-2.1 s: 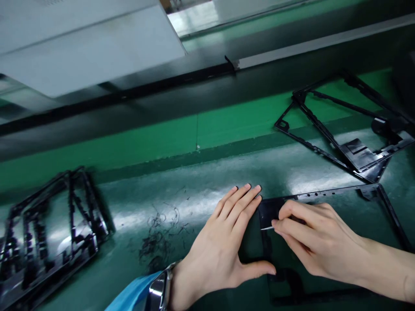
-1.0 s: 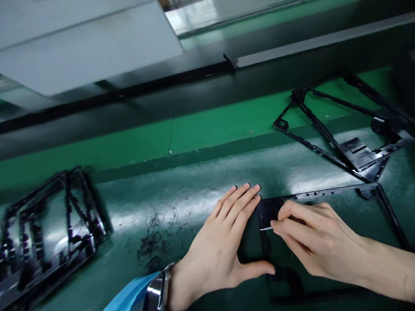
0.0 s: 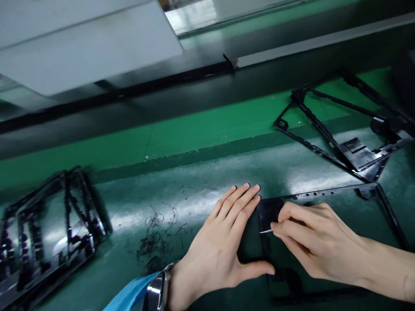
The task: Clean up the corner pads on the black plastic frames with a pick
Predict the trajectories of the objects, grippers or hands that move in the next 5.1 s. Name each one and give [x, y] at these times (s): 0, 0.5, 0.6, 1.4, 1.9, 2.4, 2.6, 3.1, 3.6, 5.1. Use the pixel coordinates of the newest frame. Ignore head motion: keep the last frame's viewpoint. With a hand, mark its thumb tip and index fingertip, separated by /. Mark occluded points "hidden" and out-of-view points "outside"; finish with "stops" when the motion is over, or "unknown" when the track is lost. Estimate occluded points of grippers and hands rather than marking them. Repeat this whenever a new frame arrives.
right hand: [286, 228]/[281, 240] [285, 228]/[281, 239] [285, 227]/[279, 238] [283, 228]/[279, 238] [284, 229]/[279, 238] [283, 230]/[278, 239] [283, 227]/[278, 237] [283, 229]/[277, 238] [284, 229]/[278, 239] [269, 228]/[270, 230]

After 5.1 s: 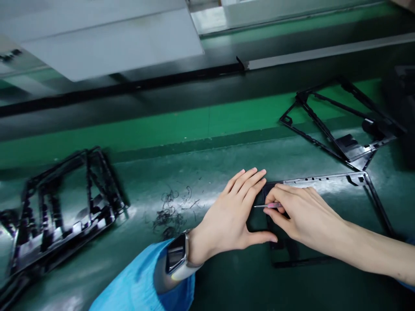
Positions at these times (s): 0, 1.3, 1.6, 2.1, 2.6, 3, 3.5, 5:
thin metal pick: [267, 206] [272, 213] [272, 211] [270, 204] [271, 203] [275, 193] [273, 206] [271, 213]
right hand: [271, 208]/[272, 210] [279, 219]/[288, 222] [277, 219]/[285, 222] [273, 210]/[280, 214] [276, 215]/[280, 216] [275, 198]/[283, 207] [289, 207]/[278, 211] [285, 213]/[282, 223]

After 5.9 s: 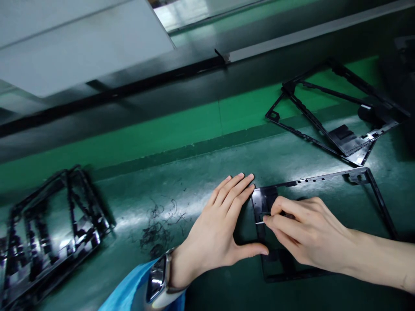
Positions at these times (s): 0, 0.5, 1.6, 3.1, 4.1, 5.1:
right hand: [276, 222]/[277, 232] [277, 220]/[276, 231] [280, 217]/[267, 223] [277, 219]/[276, 228] [278, 220]/[278, 231] [276, 220]/[274, 229]

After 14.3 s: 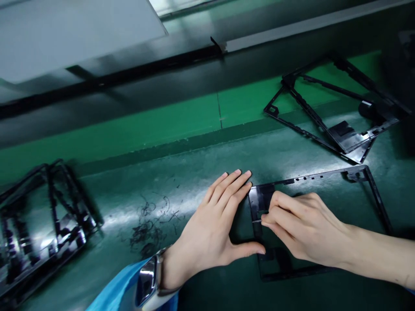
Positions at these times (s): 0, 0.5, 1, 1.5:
thin metal pick: [259, 221] [260, 225] [276, 170] hidden
black plastic frame with corner pad: [320, 223] [320, 223] [327, 247] hidden
left hand: [267, 255]/[255, 184] [267, 252]/[255, 185] [251, 218]/[255, 187] unknown
right hand: [270, 218]/[274, 227] [269, 221]/[271, 228] [282, 181]/[284, 185] unknown

